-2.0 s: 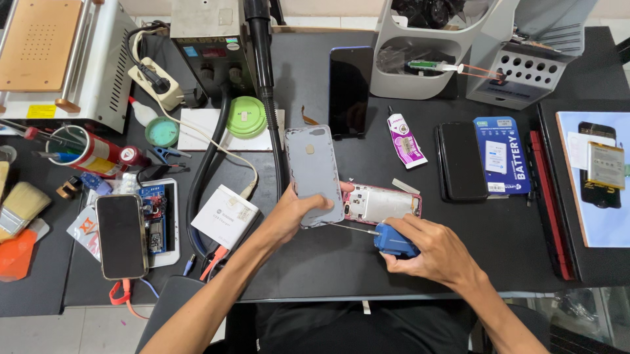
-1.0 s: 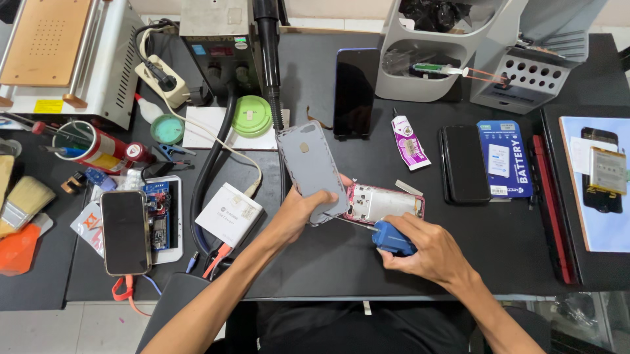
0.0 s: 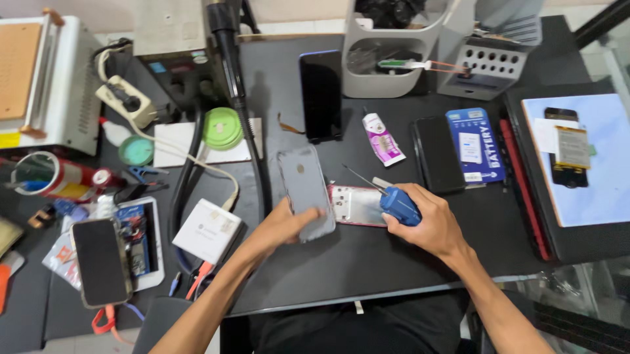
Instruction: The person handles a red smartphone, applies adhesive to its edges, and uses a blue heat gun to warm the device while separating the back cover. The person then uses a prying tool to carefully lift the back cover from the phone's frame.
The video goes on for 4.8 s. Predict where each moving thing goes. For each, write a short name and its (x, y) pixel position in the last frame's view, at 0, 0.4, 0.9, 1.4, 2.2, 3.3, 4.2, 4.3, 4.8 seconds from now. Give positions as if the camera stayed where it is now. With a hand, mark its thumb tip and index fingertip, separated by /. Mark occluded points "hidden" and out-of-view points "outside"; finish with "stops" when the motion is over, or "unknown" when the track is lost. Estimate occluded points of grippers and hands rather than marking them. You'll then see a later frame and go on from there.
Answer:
grey phone back cover: (306, 193) (322, 210) stops
blue rotary tool with metal rod: (400, 206) (399, 211) (380, 220) (393, 214) (461, 196) (415, 211) (395, 206) stops
left hand: (320, 212)/(316, 206) (322, 227)/(297, 199) (330, 211)/(319, 205) (339, 224)/(328, 217) (323, 238)/(313, 232) (364, 251)/(356, 243) (332, 214)/(324, 196) (334, 214)/(326, 204) (333, 222)/(325, 214)
right hand: (387, 218)/(393, 190) (389, 222)/(393, 194) (372, 234)/(371, 205) (388, 227)/(387, 200) (433, 196)/(461, 181) (396, 222)/(418, 197) (377, 220)/(397, 194) stops

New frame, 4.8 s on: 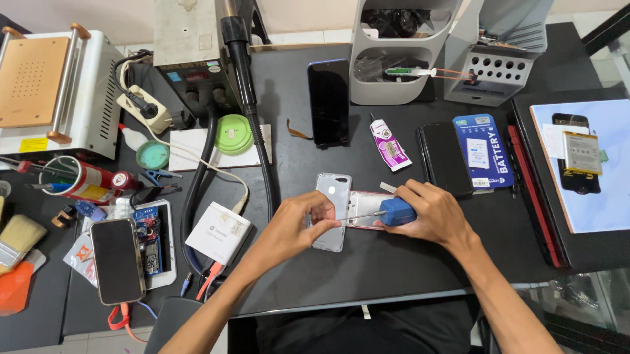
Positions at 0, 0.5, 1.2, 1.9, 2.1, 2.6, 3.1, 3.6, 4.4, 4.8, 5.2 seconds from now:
grey phone back cover: (330, 211) (330, 211) (330, 211) (333, 200) (294, 177) (285, 181) stops
blue rotary tool with metal rod: (398, 211) (418, 196) (409, 200) (407, 198) (402, 204) (396, 232) (392, 229) (390, 234) stops
left hand: (338, 223)/(330, 215) (305, 203)/(303, 197) (297, 201)/(300, 185) (329, 213)/(313, 198) (316, 190)/(322, 192) (309, 194)/(316, 190) (309, 194)/(314, 193) stops
right hand: (378, 226)/(398, 199) (395, 207)/(418, 190) (388, 212)/(408, 193) (386, 212)/(399, 185) (387, 217)/(392, 196) (386, 243)/(392, 213) (383, 240)/(389, 210) (382, 246)/(388, 214) (382, 247)/(387, 215) stops

